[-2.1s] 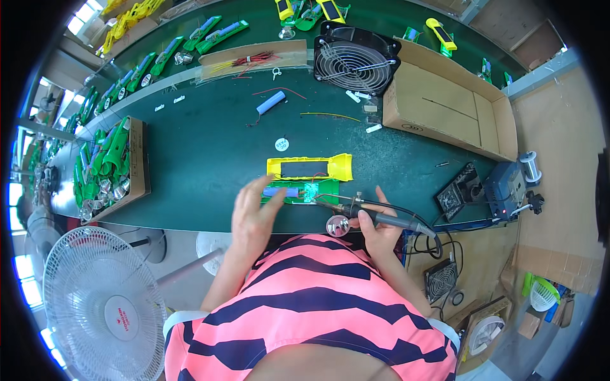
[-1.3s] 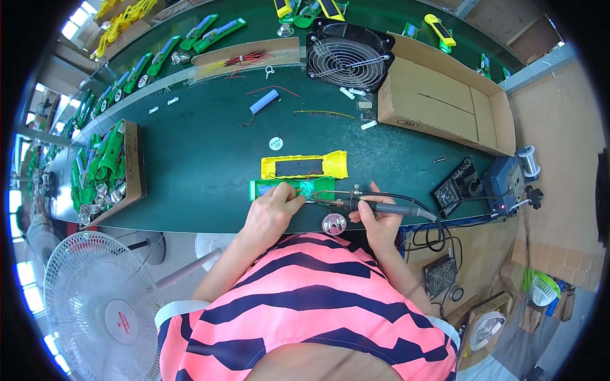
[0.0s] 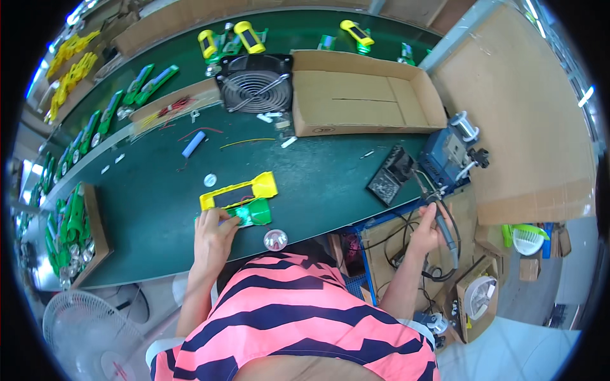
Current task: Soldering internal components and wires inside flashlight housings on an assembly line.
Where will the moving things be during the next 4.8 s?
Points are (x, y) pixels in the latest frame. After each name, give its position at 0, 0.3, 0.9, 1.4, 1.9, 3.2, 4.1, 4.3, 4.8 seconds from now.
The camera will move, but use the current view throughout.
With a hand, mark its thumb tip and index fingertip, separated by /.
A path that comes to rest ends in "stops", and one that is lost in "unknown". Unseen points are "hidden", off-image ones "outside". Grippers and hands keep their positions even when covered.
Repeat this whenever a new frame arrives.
soldering iron: (439, 217) (379, 207) (315, 207) (306, 204) (303, 204) (418, 181) (416, 170) stops
yellow flashlight housing with solar panel: (238, 193) (238, 193) (238, 193) (238, 193) (238, 193) (238, 193) (231, 200) (203, 192) (159, 50)
green flashlight housing with battery and circuit board: (242, 215) (241, 217) (234, 218) (239, 216) (237, 216) (240, 216) (244, 215) (218, 206) (170, 55)
left hand: (235, 230)/(237, 221) (238, 230)/(234, 209) (238, 237)/(240, 227) (241, 227)/(242, 223) (237, 229)/(242, 224) (237, 225)/(241, 222) (222, 225)/(208, 221) (197, 224)/(180, 217) (164, 71)/(150, 65)
right hand: (432, 205)/(438, 203) (372, 200)/(373, 194) (311, 205)/(311, 202) (299, 206)/(300, 203) (294, 207)/(295, 204) (409, 172)/(416, 172) (323, 222)/(328, 205) (321, 212)/(323, 193) (342, 149)/(345, 150)

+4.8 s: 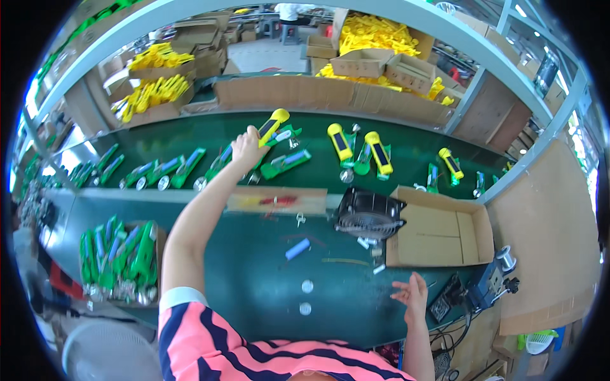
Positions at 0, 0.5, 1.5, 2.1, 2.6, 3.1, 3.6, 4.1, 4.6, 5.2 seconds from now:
yellow flashlight housing with solar panel: (270, 127) (306, 142) stops
green flashlight housing with battery and circuit board: (278, 137) (315, 147) stops
cardboard box of yellow housings: (152, 100) (152, 100) (152, 100) (152, 100) (156, 102) (161, 100) (148, 109) (147, 111) (145, 119) (155, 133)
left hand: (266, 149)/(254, 136) (279, 139)/(265, 134) (98, 196)/(96, 190) (120, 226)/(114, 211) (118, 230)/(111, 214) (118, 227)/(111, 210) (118, 227)/(112, 211) (119, 229)/(113, 213) (114, 216)/(112, 215) (127, 150)/(138, 149)
right hand: (412, 276)/(410, 273) (412, 267)/(400, 271) (311, 102)/(314, 100) (219, 105)/(221, 103) (198, 93)/(204, 97) (198, 93)/(199, 97) (175, 117)/(183, 121) (172, 123)/(174, 128) (158, 139)/(164, 144) (178, 142)/(178, 145)

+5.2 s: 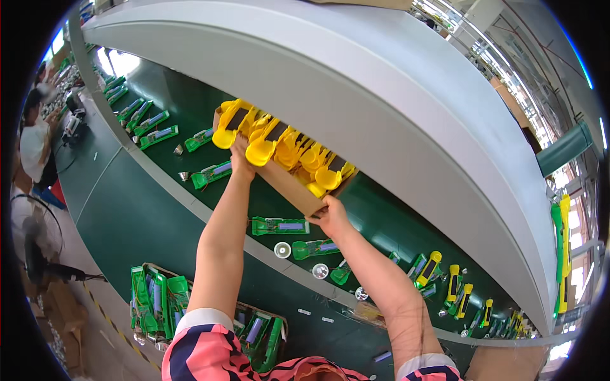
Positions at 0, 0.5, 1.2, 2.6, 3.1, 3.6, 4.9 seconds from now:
cardboard box of yellow housings: (286, 157) (320, 203) (479, 342) (451, 359) (462, 363) stops
yellow flashlight housing with solar panel: hidden hidden (474, 352) (453, 372) outside stops
left hand: (228, 142)/(240, 141) (206, 133)/(232, 144) (435, 314)/(424, 295) (413, 373)/(420, 353) outside unknown
right hand: (320, 200)/(314, 197) (374, 260)/(367, 250) (475, 368)/(476, 355) (457, 370)/(459, 364) (478, 374)/(480, 367) unknown

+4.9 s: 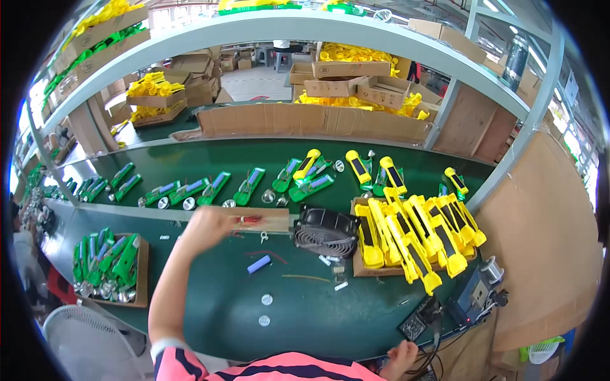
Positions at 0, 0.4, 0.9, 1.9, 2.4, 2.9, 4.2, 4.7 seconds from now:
soldering iron: (436, 324) (433, 329) (440, 322) (456, 341) (432, 298) (379, 331) (335, 349) (335, 324)
green flashlight housing with battery and circuit board: (249, 186) (256, 188) (237, 173) (281, 184) stops
green flashlight housing with battery and circuit board: (286, 175) (286, 175) (286, 175) (286, 161) (263, 320) (270, 332) (274, 340) (274, 340)
yellow flashlight housing with solar panel: (419, 264) (419, 264) (419, 264) (419, 264) (415, 260) (344, 292) (303, 327) (301, 327)
left hand: (233, 246)/(222, 250) (262, 178)/(257, 174) (247, 162)/(245, 144) (283, 144)/(281, 132) (235, 305)/(235, 299) (286, 343)/(290, 338) (273, 319)/(273, 318) (273, 318)/(275, 318)
right hand: (401, 343)/(402, 341) (423, 331)/(434, 329) (430, 317)/(439, 314) (448, 339)/(459, 334) (425, 284)/(433, 271) (370, 314)/(376, 306) (326, 341)/(329, 329) (326, 320)/(323, 318)

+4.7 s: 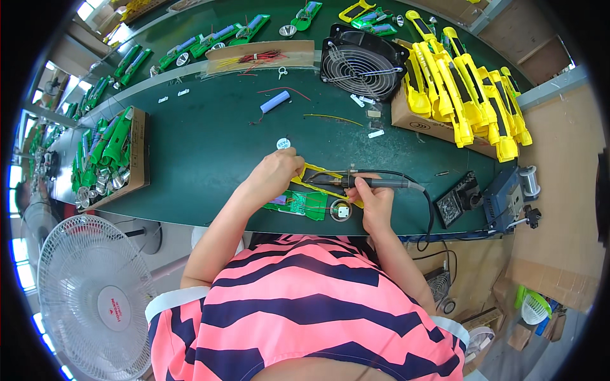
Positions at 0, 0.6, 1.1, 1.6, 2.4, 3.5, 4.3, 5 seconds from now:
soldering iron: (370, 182) (366, 183) (386, 201) (383, 204) (376, 200) (381, 179) (371, 208) (362, 198)
green flashlight housing with battery and circuit board: (291, 203) (291, 203) (291, 203) (291, 203) (291, 203) (291, 203) (291, 203) (305, 192)
yellow flashlight housing with solar panel: (326, 184) (326, 184) (331, 183) (331, 186) (321, 180) (306, 180) (304, 179) (320, 164)
left hand: (292, 173)/(294, 173) (286, 173)/(295, 172) (288, 174)/(296, 173) (290, 173)/(294, 172) (321, 201)/(323, 198) (311, 182)/(312, 184) (308, 184)/(310, 183) (280, 204)/(275, 198)
right hand: (355, 179)/(352, 176) (352, 181)/(349, 177) (375, 199)/(379, 185) (364, 212)/(376, 185) (358, 202)/(368, 174) (365, 180)/(363, 175) (349, 212)/(363, 187) (340, 213)/(345, 173)

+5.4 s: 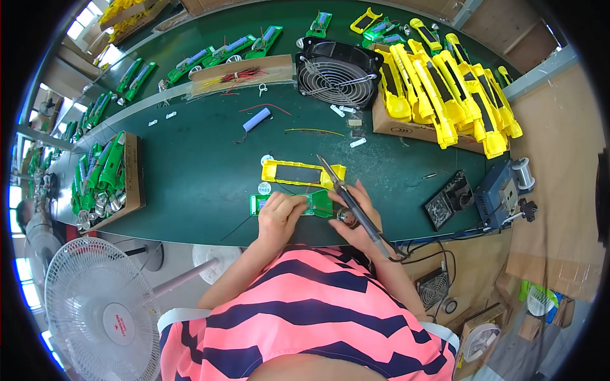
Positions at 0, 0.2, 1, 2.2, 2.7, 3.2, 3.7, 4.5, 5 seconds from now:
soldering iron: (356, 210) (367, 233) hidden (379, 231) (376, 227) (377, 219) (374, 214) (387, 219) (420, 230)
left hand: (303, 207)/(304, 201) (300, 211)/(299, 207) (295, 209)/(293, 207) (296, 208)/(294, 200) (249, 210)/(245, 203) (293, 216)/(299, 210) (291, 220)/(299, 210) (293, 217)/(300, 206) (253, 173)/(258, 161)
right hand: (333, 222)/(339, 193) (347, 228)/(350, 215) unknown

